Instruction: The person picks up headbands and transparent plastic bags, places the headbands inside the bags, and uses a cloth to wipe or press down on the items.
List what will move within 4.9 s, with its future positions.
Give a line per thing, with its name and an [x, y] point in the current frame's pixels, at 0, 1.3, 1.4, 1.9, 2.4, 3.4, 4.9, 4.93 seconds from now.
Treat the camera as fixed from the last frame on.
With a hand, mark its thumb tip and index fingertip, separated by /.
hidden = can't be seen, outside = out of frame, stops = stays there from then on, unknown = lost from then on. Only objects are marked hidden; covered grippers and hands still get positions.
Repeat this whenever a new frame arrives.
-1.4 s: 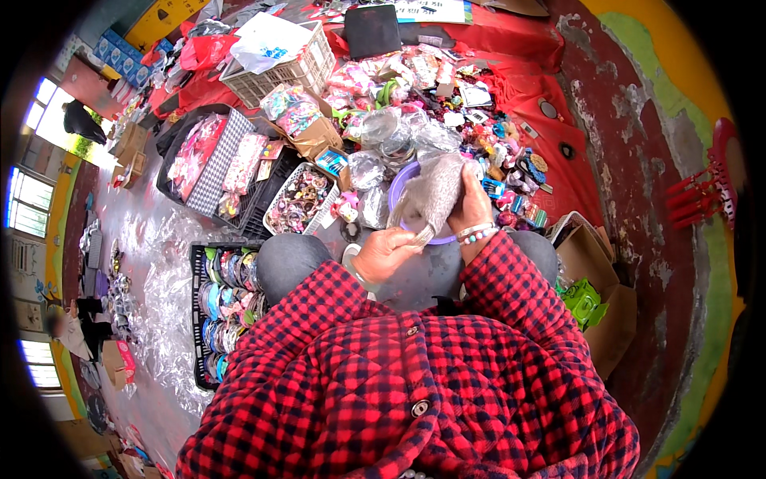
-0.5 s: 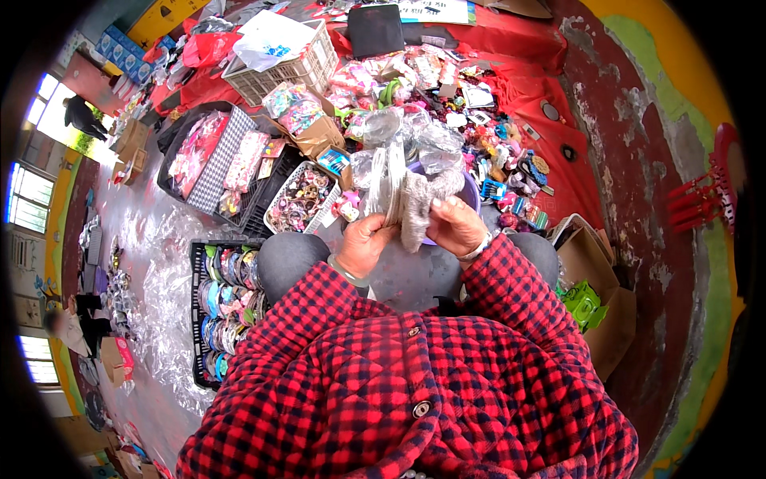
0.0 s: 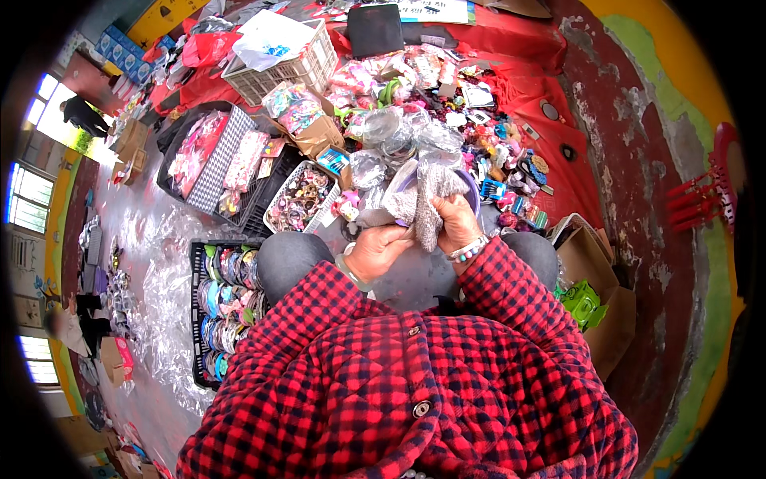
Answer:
grey wiping cloth: [430, 201] [416, 212] [421, 212] [412, 208] [434, 206] [399, 218] [398, 225] [399, 225]
bunch of translucent white headbands: [397, 186] [379, 178] [385, 180] [373, 180] [373, 186] [384, 169] [363, 160] [363, 160]
left hand: [410, 245]/[415, 237] [392, 225]/[394, 218] [395, 227]/[396, 220] [388, 225]/[385, 220] [389, 223]/[386, 231] [401, 219]/[406, 199] [365, 163]/[387, 167] [364, 162]/[385, 167]
right hand: [429, 195]/[424, 180] [430, 189]/[409, 180] [425, 194]/[410, 183] [428, 206]/[407, 188] [439, 179]/[431, 168] [437, 171]/[419, 169] [393, 207]/[389, 209] [393, 207]/[388, 209]

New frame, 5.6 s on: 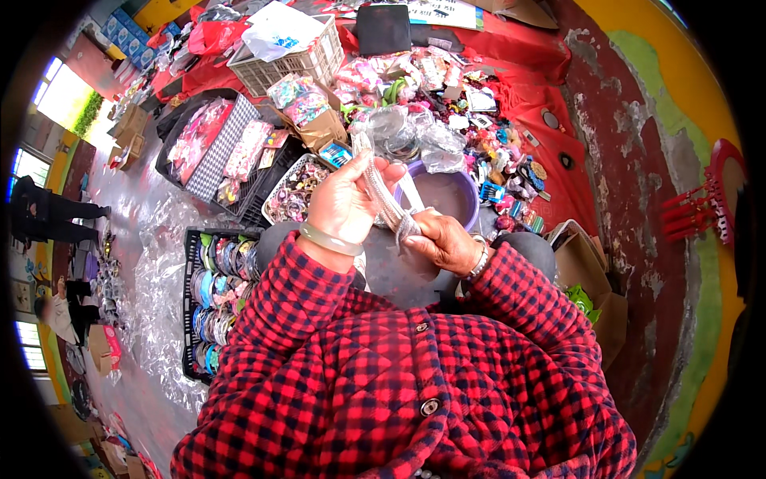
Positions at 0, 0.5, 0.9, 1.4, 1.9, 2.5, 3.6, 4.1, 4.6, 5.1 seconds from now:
grey wiping cloth: [412, 242] [398, 219] [405, 246] [398, 229] [411, 233] [404, 247] [378, 182] [412, 187] [428, 191] [422, 191]
bunch of translucent white headbands: [377, 186] [370, 166] [366, 193] [366, 170] [375, 181] [367, 166] hidden [410, 153] [419, 222] [402, 164]
left hand: [361, 154]/[376, 160] [369, 160]/[395, 169] [345, 151]/[371, 157] [361, 160]/[387, 167] [353, 151]/[384, 157] [340, 156]/[358, 162] [397, 188]/[396, 160] [419, 230]/[430, 222] [412, 239]/[420, 226] [416, 234]/[424, 221]
right hand: [407, 241]/[409, 238] [394, 214]/[397, 214] [399, 245]/[399, 240] [393, 216]/[389, 214] [407, 227]/[405, 224] [397, 234]/[399, 239] [427, 181]/[418, 172] [440, 176]/[423, 167] [457, 172]/[437, 159] [455, 185]/[432, 165]

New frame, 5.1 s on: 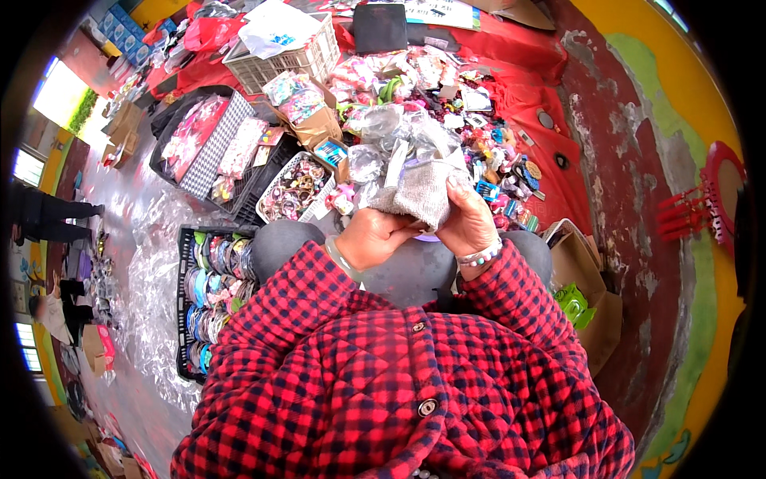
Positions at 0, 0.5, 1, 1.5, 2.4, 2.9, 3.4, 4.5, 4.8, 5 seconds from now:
grey wiping cloth: [421, 189] [429, 199] [428, 191] [492, 148] [408, 208] [427, 206] [488, 178] [502, 169] [427, 187] [426, 197]
bunch of translucent white headbands: [401, 162] [401, 247] [397, 247] [421, 235] [464, 236] [470, 239] [444, 207] [466, 232] [474, 239] [478, 248]
left hand: [414, 232]/[423, 219] [373, 253]/[383, 245] [372, 246]/[383, 239] [382, 258]/[390, 249] [411, 261]/[410, 253] [422, 268]/[425, 259] [405, 255]/[406, 247] [419, 270]/[416, 258] [427, 270]/[424, 257] [428, 278]/[426, 267]
right hand: [455, 183]/[431, 163] [460, 178]/[437, 167] [456, 177]/[436, 164] [529, 152]/[507, 130] [414, 204]/[398, 200] [432, 194]/[426, 189] [498, 164]/[481, 151] [491, 166]/[484, 157] [453, 178]/[435, 168] [434, 178]/[421, 172]

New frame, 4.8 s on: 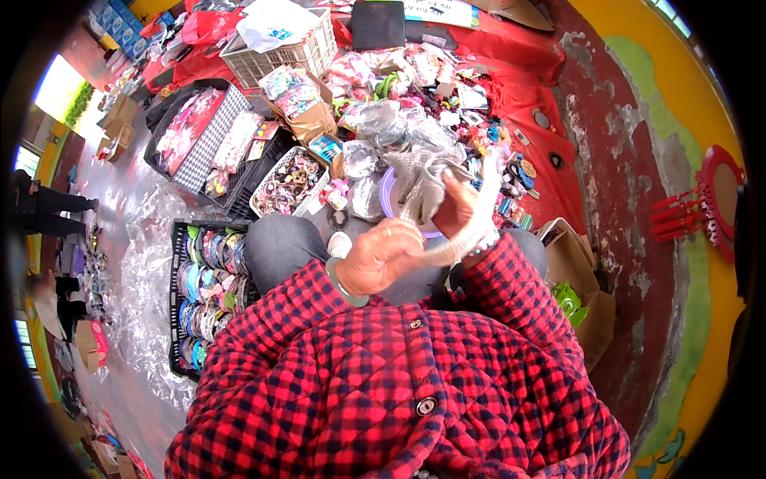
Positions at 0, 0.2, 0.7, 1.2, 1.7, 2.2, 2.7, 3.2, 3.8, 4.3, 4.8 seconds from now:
grey wiping cloth: [421, 182] [421, 192] [415, 196] [470, 168] [445, 198] [408, 206] [404, 200] [399, 203] [394, 229] [392, 218] [394, 234]
bunch of translucent white headbands: [469, 234] [473, 243] [467, 233] [468, 252] [359, 166] [382, 180] [377, 181] [379, 194] [368, 198] [374, 198] [360, 204]
left hand: [422, 265]/[419, 252] [422, 273]/[420, 262] [418, 264]/[414, 252] [416, 274]/[415, 264] [348, 184]/[368, 177] [406, 231]/[407, 228] [365, 171]/[380, 170] [373, 179]/[388, 185] [343, 165]/[369, 170] [361, 178]/[380, 184] [333, 165]/[358, 167]
right hand: [448, 173]/[430, 163] [429, 172]/[416, 167] [423, 181]/[411, 181] [480, 158]/[468, 154] [475, 184]/[445, 191] [408, 193]/[398, 187] [391, 215]/[383, 206] [381, 222]/[376, 223] [384, 238]/[385, 245] [378, 227]/[380, 235] [386, 249]/[384, 254]

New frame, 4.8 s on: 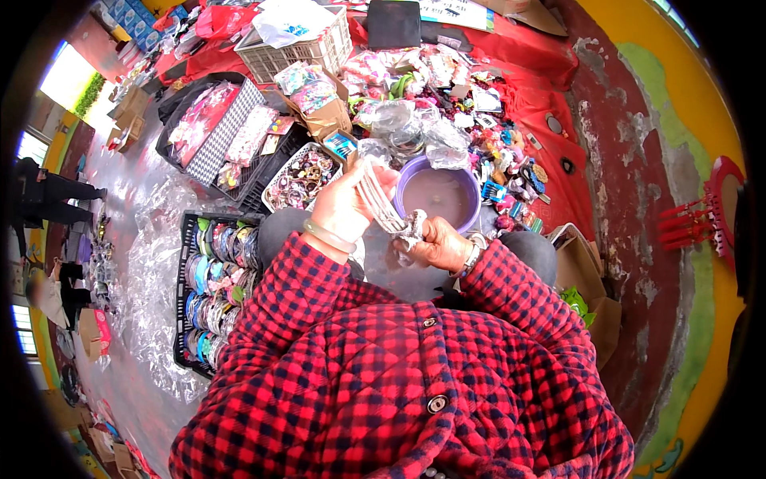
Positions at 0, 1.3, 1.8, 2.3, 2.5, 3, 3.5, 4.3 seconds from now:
grey wiping cloth: [410, 232] [448, 210] [436, 204] [423, 216] [428, 214] [456, 200] [490, 175] [388, 203]
bunch of translucent white headbands: [378, 201] [311, 127] [381, 159] [427, 174] [427, 168] [408, 243] [374, 196] [349, 178]
left hand: [353, 161]/[378, 164] [290, 152]/[307, 160] [382, 199]/[390, 196] [414, 233]/[427, 226] [407, 245]/[418, 238] [383, 254]/[385, 253] [377, 228]/[381, 224] [360, 186]/[378, 169]
right hand: [401, 247]/[399, 251] [447, 193]/[437, 201] [460, 217]/[433, 189] [429, 211]/[418, 199] [440, 194]/[428, 186] [479, 176]/[464, 165] [525, 165]/[500, 148] [410, 252]/[381, 231]

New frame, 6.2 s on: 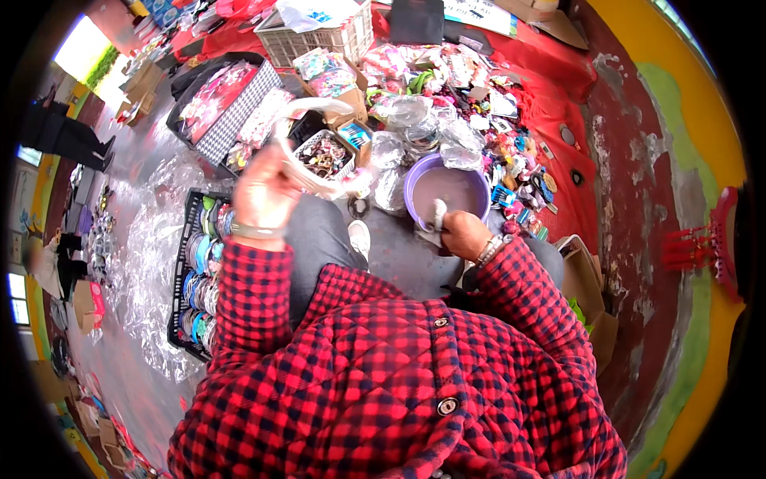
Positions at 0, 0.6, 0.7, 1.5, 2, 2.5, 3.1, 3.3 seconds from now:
grey wiping cloth: [436, 223] [458, 252] [457, 251] [435, 249] [445, 234] [449, 230] [452, 216] [449, 216]
bunch of translucent white headbands: [305, 156] [216, 259] [217, 267] hidden hidden hidden hidden hidden
left hand: [278, 152]/[288, 140] [215, 268]/[216, 264] [219, 276]/[220, 272] [288, 144]/[280, 152] [427, 183]/[431, 175] [434, 185]/[442, 181] [446, 171]/[449, 162] [456, 146]/[455, 143]
right hand: [433, 232]/[432, 225] [462, 249]/[465, 240] [461, 248]/[463, 240] [439, 260]/[441, 251] [448, 245]/[453, 241] [453, 239]/[457, 237] [455, 226]/[458, 225] [454, 225]/[456, 223]

